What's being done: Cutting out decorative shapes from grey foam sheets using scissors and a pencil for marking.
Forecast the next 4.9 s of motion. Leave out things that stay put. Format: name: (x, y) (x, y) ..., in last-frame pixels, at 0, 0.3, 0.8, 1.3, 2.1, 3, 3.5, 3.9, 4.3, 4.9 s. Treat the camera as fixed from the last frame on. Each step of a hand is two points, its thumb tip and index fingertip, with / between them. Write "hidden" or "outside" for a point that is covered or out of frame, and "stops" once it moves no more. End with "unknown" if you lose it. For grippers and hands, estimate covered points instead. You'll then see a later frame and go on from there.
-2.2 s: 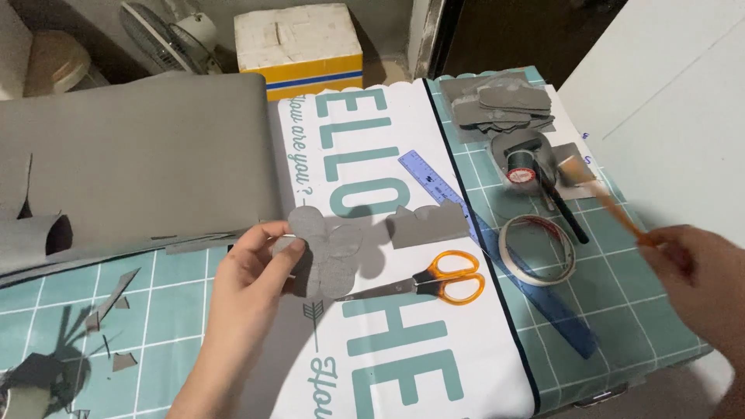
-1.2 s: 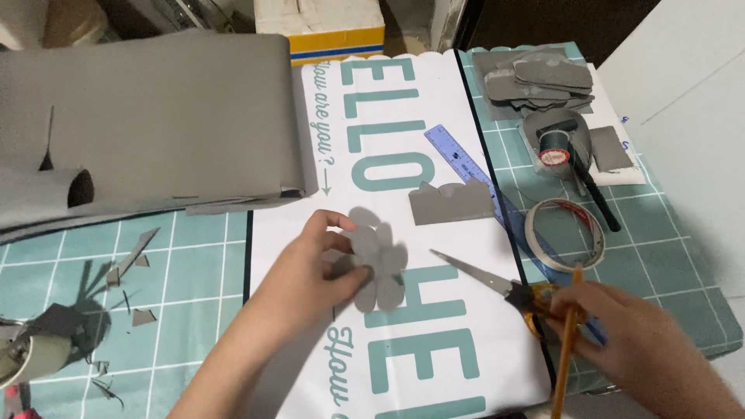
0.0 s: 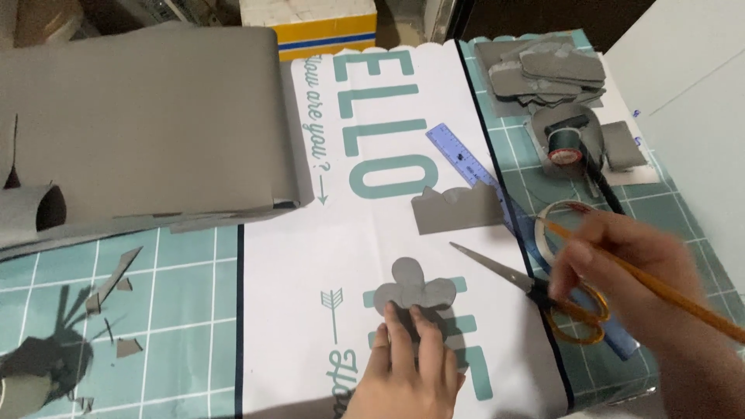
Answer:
grey foam flower cutout: (414, 298) (415, 288) (410, 289) (414, 282) (416, 280) (410, 291) (413, 293) (407, 295) stops
orange pencil: (652, 283) (623, 184) (586, 185) (617, 174) (597, 182) (611, 182) (607, 241) (521, 242) (510, 242) (497, 258)
left hand: (458, 353)/(427, 337) (456, 318)/(438, 335) (433, 324)/(427, 303) (442, 313)/(434, 331) (443, 305)/(436, 330) (441, 342)/(428, 297) (447, 371)/(427, 320) (444, 352)/(429, 328) (441, 338)/(428, 355) (438, 335)/(429, 361)
right hand: (576, 238)/(571, 270) (525, 151)/(513, 180) (494, 170)/(499, 207) (532, 145)/(515, 181) (494, 173)/(506, 205) (540, 140)/(519, 160) (495, 217)/(509, 209) (409, 241)/(437, 266) (396, 237)/(430, 268) (389, 253)/(430, 273)

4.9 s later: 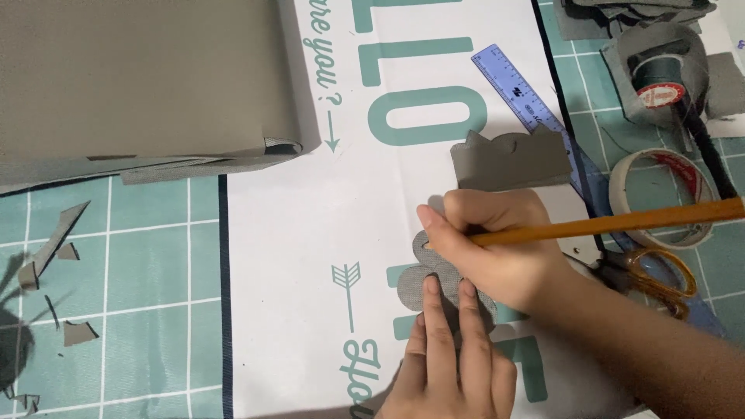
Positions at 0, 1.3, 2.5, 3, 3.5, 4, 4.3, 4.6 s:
orange pencil: (594, 227) (569, 238) (583, 217) (590, 227) (577, 220) stops
left hand: (492, 325)/(477, 357) (507, 333)/(478, 359) stops
right hand: (427, 215)/(487, 244) (442, 228)/(481, 250) (453, 204)/(504, 236) (473, 220)/(489, 230) (448, 220)/(494, 240) (461, 217)/(488, 243) (457, 215)/(483, 245) (452, 212)/(484, 243)

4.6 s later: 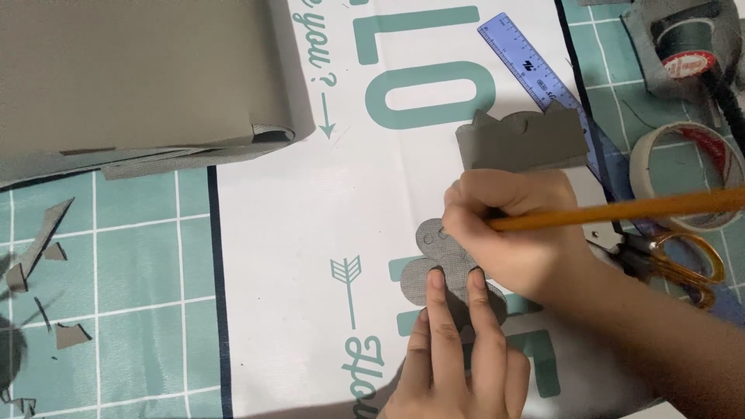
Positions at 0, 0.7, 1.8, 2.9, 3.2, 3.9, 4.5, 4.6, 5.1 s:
grey foam flower cutout: (446, 263) (449, 265) (494, 294) (486, 285) (488, 277) (503, 338) (510, 364) (508, 364) (513, 371)
orange pencil: (605, 213) (631, 194) outside (621, 325) (525, 274) stops
orange-handled scissors: (626, 247) (626, 247) (626, 247) (626, 247) (635, 238) (644, 342) (542, 359) (534, 345) (499, 311)
left hand: (514, 327)/(484, 364) (513, 325)/(484, 367) (490, 303)/(508, 247) (496, 271)/(483, 239) (477, 268)/(489, 248) (523, 305)/(497, 301) (522, 321)/(484, 322) stops
right hand: (457, 202)/(492, 235) (470, 204)/(508, 236) (685, 231)/(716, 235) (612, 297)/(610, 268) (700, 294)/(701, 259) (642, 359)/(623, 320) outside outside (495, 311)/(495, 330)

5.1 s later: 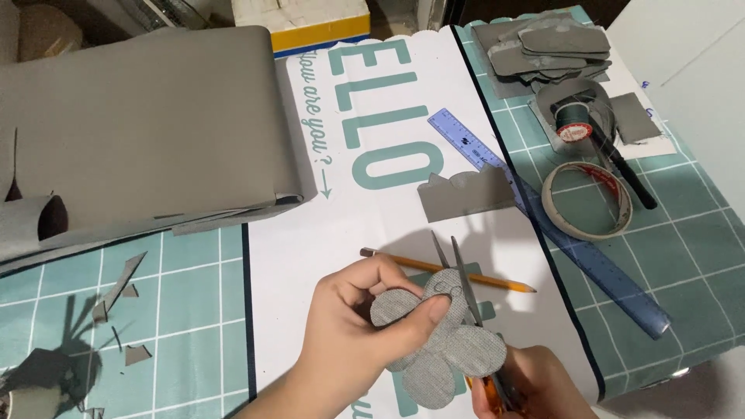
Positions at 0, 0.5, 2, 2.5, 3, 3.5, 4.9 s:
grey foam flower cutout: (438, 335) (437, 343) (399, 270) (405, 274) (406, 278) (399, 271) (409, 292)
orange-handled scissors: (484, 343) (486, 339) (480, 337) (484, 336) (483, 338) (485, 344) (481, 389)
left hand: (441, 305)/(418, 307) (445, 309)/(423, 308) (420, 285)/(395, 236) (426, 294)/(404, 226) (424, 294)/(401, 216) (419, 291)/(394, 213) (397, 268)/(379, 278)
right hand: (481, 343)/(483, 362) (478, 368)/(474, 387) (491, 384)/(487, 404) (471, 372)/(490, 408) (476, 376)/(494, 404) (495, 349)/(493, 393) outside

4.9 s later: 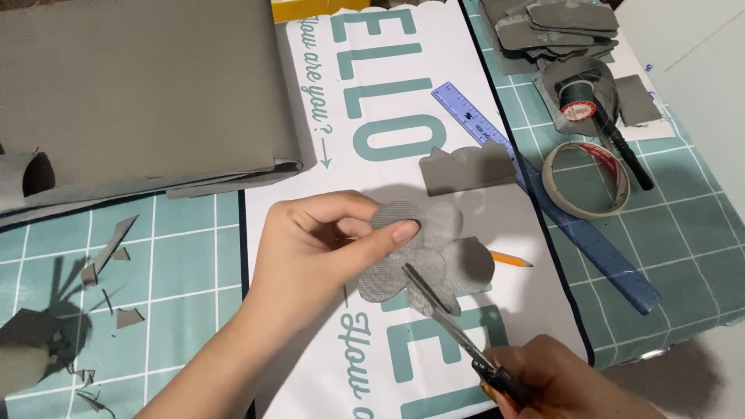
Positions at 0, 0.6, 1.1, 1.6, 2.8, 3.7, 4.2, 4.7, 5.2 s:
grey foam flower cutout: (419, 258) (420, 262) (424, 266) (426, 272) (367, 223) stops
orange-handled scissors: (480, 361) (477, 365) (478, 366) (479, 370) (539, 330) (535, 330) (580, 282) (612, 241) (505, 280)
tiny grey foam piece: hidden hidden hidden hidden (384, 348) (428, 315) (452, 298) (460, 271) (448, 252)
left hand: (408, 233)/(389, 243) (410, 236)/(383, 261) (412, 240)/(387, 262) (416, 245)/(392, 266) (392, 312)/(386, 305) (353, 346)/(379, 365) (451, 286)/(449, 281) (447, 281)/(449, 278) (439, 265)/(439, 265)
right hand: (474, 407)/(507, 409) (475, 416)/(503, 410) (472, 412)/(507, 408) (489, 385)/(512, 396) (564, 376)/(559, 390) (561, 369)/(554, 396) (458, 315)/(487, 309) (561, 228)/(530, 235) (473, 340)/(468, 327)

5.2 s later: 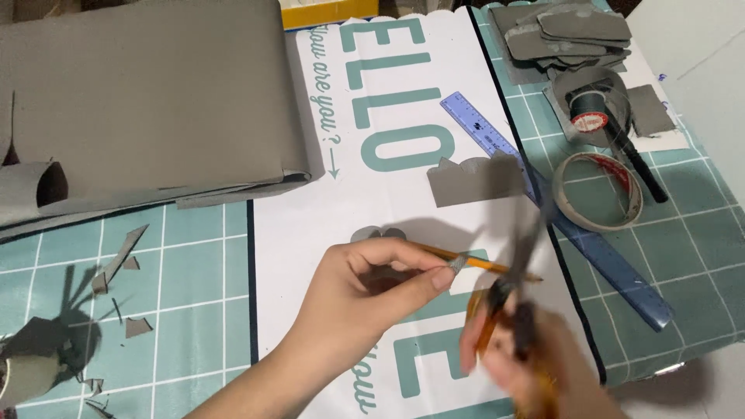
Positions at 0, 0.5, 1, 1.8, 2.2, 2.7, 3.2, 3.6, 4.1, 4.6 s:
orange-handled scissors: (514, 291) (473, 323) (470, 326) (470, 326) stops
right hand: (482, 352)/(477, 338) (454, 395)/(458, 381) (454, 394)/(463, 387) (460, 380)/(469, 382) (471, 334)/(467, 360) (464, 380)/(469, 388) (472, 393)/(485, 395) (467, 386)/(477, 389) (453, 390)/(479, 395) (466, 392)/(482, 396)

